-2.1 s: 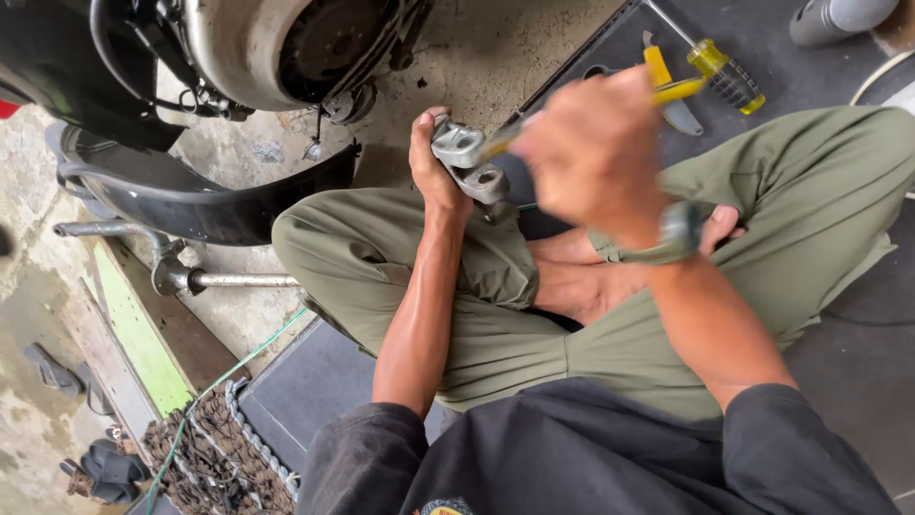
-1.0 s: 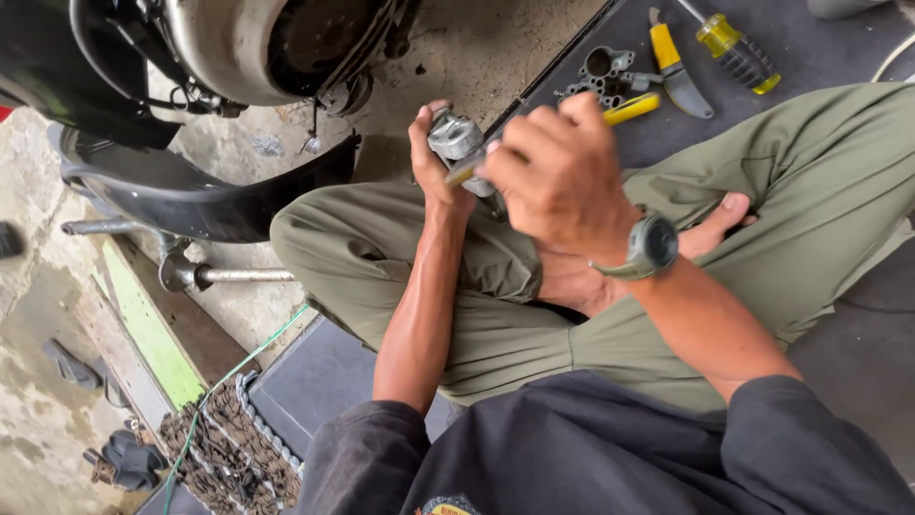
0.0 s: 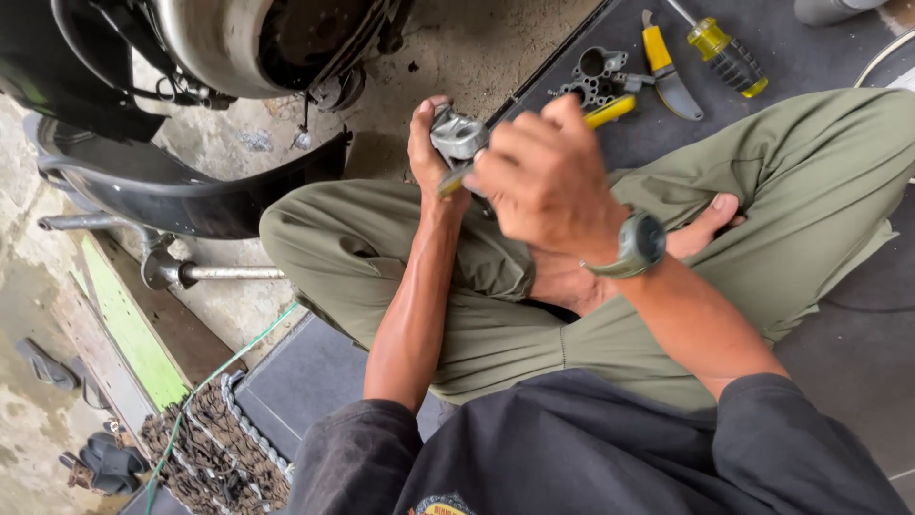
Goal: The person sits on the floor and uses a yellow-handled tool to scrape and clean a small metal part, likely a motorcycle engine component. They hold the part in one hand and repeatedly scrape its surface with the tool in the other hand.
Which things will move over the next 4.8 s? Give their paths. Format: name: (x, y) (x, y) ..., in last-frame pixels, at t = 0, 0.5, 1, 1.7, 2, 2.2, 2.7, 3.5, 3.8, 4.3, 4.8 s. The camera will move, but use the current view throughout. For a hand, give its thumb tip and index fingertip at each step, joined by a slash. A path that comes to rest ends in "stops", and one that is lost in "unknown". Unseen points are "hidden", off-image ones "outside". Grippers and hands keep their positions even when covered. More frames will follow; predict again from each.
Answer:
silver metal crankshaft part: (460, 146) (459, 144) (465, 152) (460, 149) (455, 147) (440, 144) (440, 148) (449, 150) (453, 151) (464, 150) (468, 148)
thin yellow wire brush: (538, 147) (542, 143) (561, 127) (552, 134) (580, 101) (565, 124) (552, 144) (538, 153) stops
yellow and grey utility knife: (665, 69) (665, 69) (665, 69) (665, 69) (665, 69) (665, 69) (665, 69) (665, 69) (664, 58) (668, 49) (533, 127)
left hand: (423, 109)/(449, 105) (422, 108)/(451, 103) (421, 106)/(449, 101) (414, 107)/(443, 101) (409, 105)/(437, 100) (393, 104)/(419, 94) (393, 105)/(425, 98) (404, 104)/(439, 99) (411, 102)/(445, 99) (423, 99)/(458, 98) (426, 98)/(459, 98)
right hand: (461, 163)/(501, 181) (489, 159)/(494, 182) (498, 127)/(514, 150) (476, 152)/(508, 153) (527, 97)/(556, 114) (538, 138)/(529, 129) (551, 149)/(536, 140) (568, 86)/(579, 88) (676, 70)/(679, 50) (668, 72)/(683, 30) (517, 138)/(539, 110)

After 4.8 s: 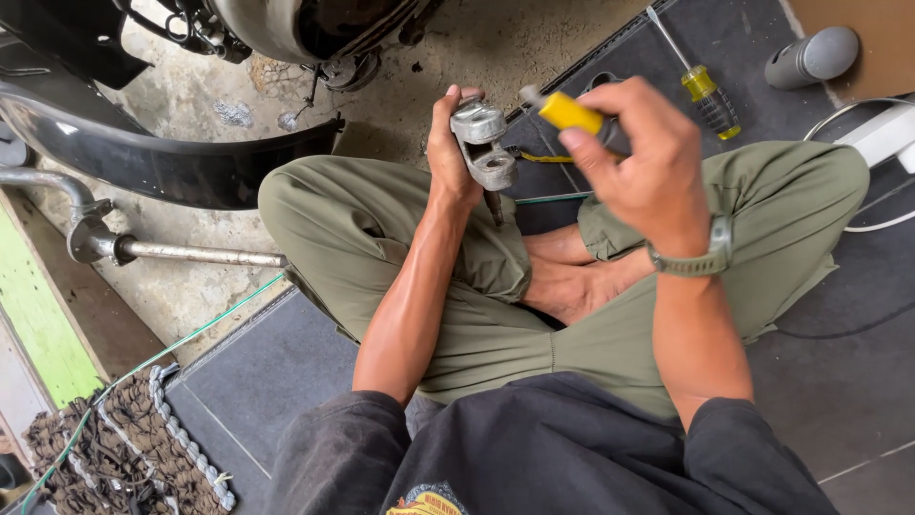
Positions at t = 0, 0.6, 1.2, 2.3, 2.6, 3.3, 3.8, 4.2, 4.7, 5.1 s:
yellow and grey utility knife: (583, 122) (545, 157) (537, 155) (545, 153) (543, 152) (535, 153) stops
left hand: (452, 91)/(481, 97) (445, 93)/(473, 98) (444, 99)/(472, 99) (445, 104)/(470, 101) (444, 103)/(470, 99) (442, 105)/(467, 99) stops
right hand: (566, 130)/(585, 109) (518, 154)/(523, 112) (516, 152)/(514, 119) (517, 147)/(535, 141) (526, 148)/(513, 106) (515, 145)/(510, 109) (512, 147)/(510, 115) (512, 139)/(509, 115) (512, 143)/(509, 116) (514, 142)/(517, 131)

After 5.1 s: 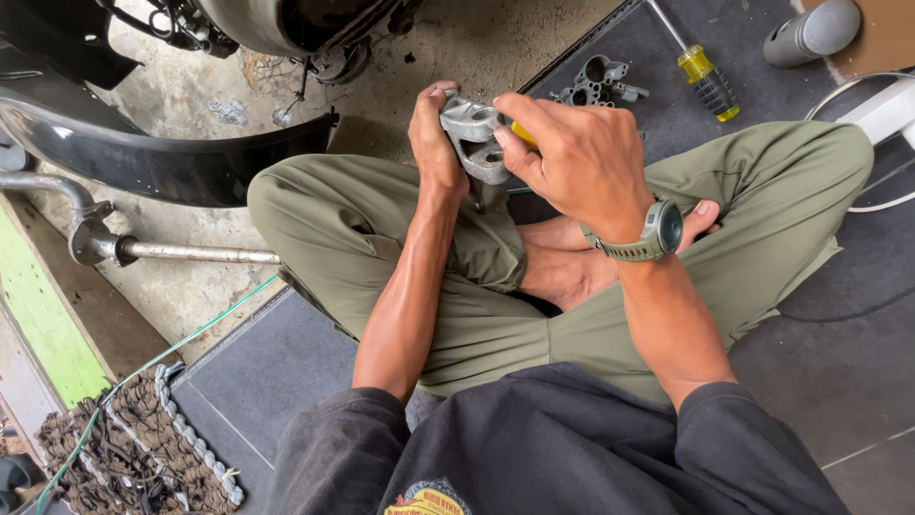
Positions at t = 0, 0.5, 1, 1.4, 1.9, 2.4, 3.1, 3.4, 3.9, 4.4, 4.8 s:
silver metal crankshaft part: (475, 139) (472, 136) (469, 136) (473, 134) (468, 132) (462, 125) stops
yellow and grey utility knife: (529, 136) (527, 136) (525, 140) (527, 131) (515, 129) (493, 122) (466, 114) (466, 113) (467, 115) (462, 111) (459, 111)
left hand: (434, 98)/(459, 89) (430, 97)/(457, 88) (429, 96)/(455, 86) (428, 96)/(455, 86) (423, 96)/(451, 85) (409, 93)/(441, 80) (411, 87)/(436, 75) stops
right hand: (507, 127)/(510, 115) (503, 128)/(502, 103) (500, 131)/(498, 101) (504, 121)/(502, 104) (492, 120)/(492, 103) (465, 118)/(459, 85) (430, 118)/(435, 83) (431, 111)/(437, 83) (431, 113)/(439, 85) (425, 113)/(432, 82) (421, 112)/(430, 84)

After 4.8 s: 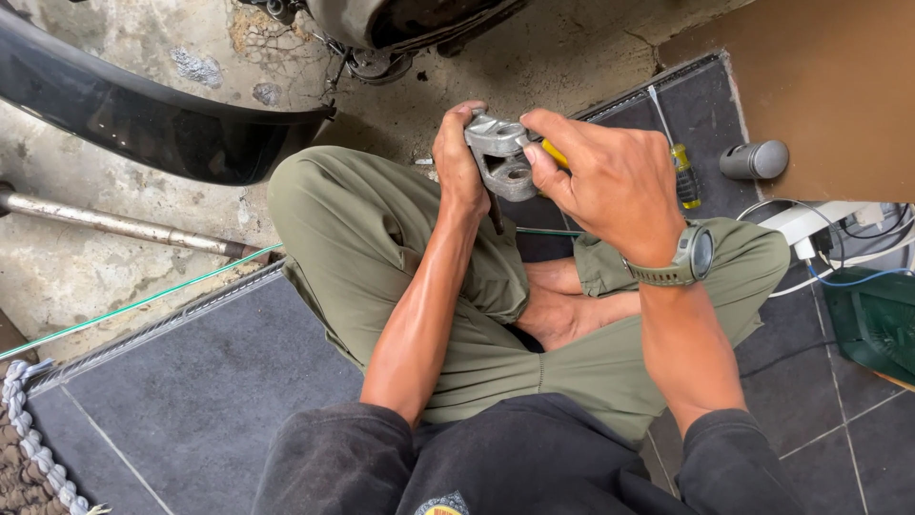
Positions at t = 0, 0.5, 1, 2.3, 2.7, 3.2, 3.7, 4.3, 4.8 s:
yellow and grey utility knife: (560, 156) (563, 156) (562, 153) (586, 144) (560, 148) (562, 150) (558, 151) stops
right hand: (528, 148)/(531, 123) (530, 147)/(537, 122) (531, 144)/(537, 121) (563, 135)/(574, 113) (529, 142)/(542, 131) (534, 147)/(532, 102) (528, 149)/(523, 115) stops

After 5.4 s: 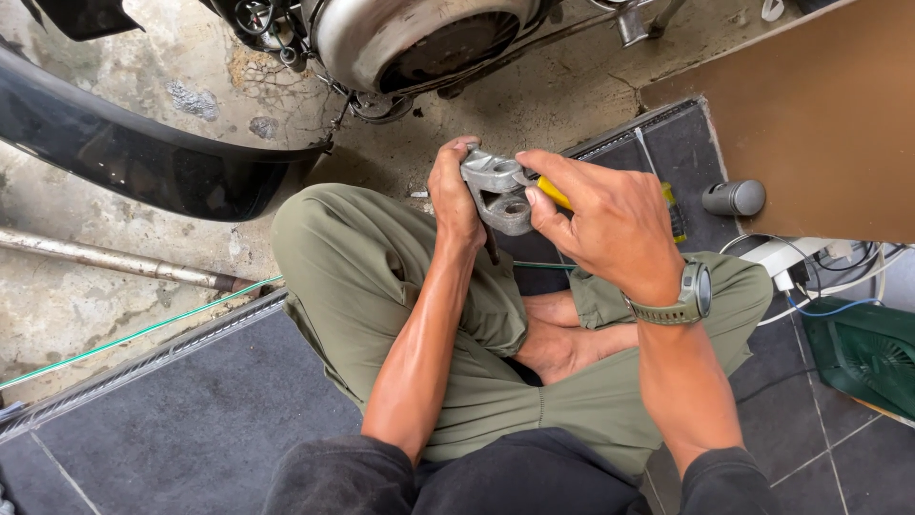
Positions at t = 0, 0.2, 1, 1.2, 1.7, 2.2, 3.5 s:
yellow and grey utility knife: (559, 196) (558, 195) (558, 197) (557, 201) (613, 166) (609, 181) (584, 210)
left hand: (460, 146)/(479, 141) (462, 148)/(483, 144) (477, 149)/(499, 149) (475, 149)/(497, 149) (478, 147)/(502, 148) (476, 146)/(497, 147) (448, 143)/(481, 147)
right hand: (531, 191)/(523, 160) (530, 192)/(521, 162) (527, 195)/(523, 165) (529, 198)/(524, 165) (600, 152)/(592, 98) (603, 171)/(608, 131) (579, 224)/(600, 197)

